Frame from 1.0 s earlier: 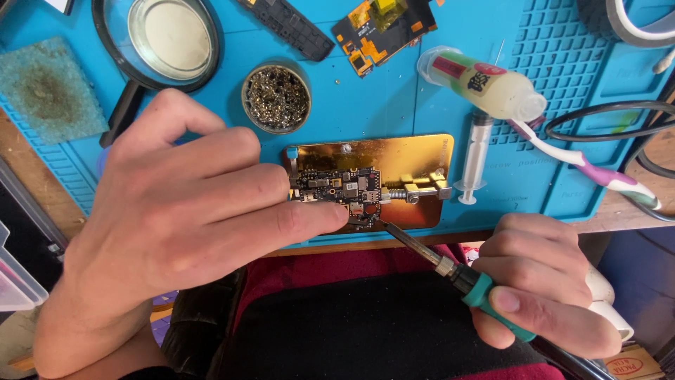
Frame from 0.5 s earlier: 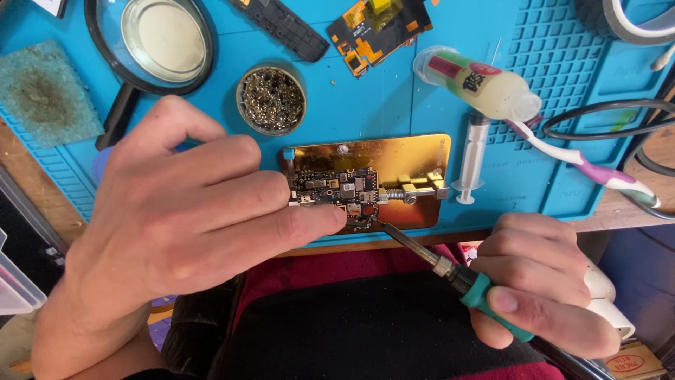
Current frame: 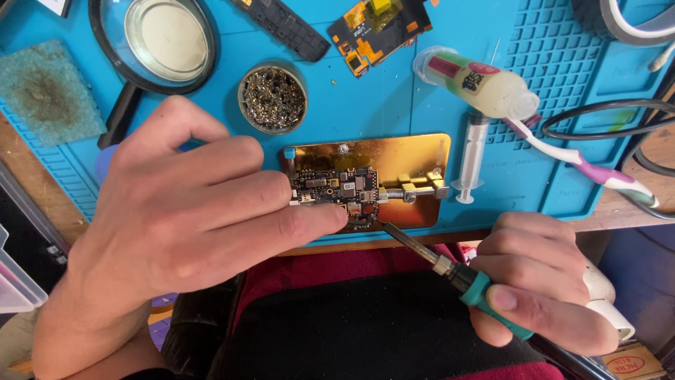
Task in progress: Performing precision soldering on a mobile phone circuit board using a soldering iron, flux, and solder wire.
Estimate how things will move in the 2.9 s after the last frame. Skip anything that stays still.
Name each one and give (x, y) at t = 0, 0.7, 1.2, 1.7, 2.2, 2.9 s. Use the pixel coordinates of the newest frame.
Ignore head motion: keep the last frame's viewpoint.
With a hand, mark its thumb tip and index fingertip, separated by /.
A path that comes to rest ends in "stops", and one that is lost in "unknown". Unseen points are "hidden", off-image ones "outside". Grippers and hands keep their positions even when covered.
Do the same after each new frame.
soldering iron with green grip: (485, 294) (483, 295) (564, 322) (564, 280) (538, 361) outside
black tweezers: hidden hidden (272, 241) (228, 245) (227, 251) hidden
blue solder wire spool: (107, 163) (107, 163) (107, 163) (107, 163) (148, 248) outside
left hand: (317, 174)/(335, 199) (320, 180)/(333, 202) (225, 242)/(262, 225) (217, 258)/(215, 234) (179, 193)/(152, 198) outside
right hand: (486, 342)/(515, 294) (482, 337)/(509, 291) outside/(599, 323) (561, 269)/(553, 272) (514, 351)/(578, 374) outside

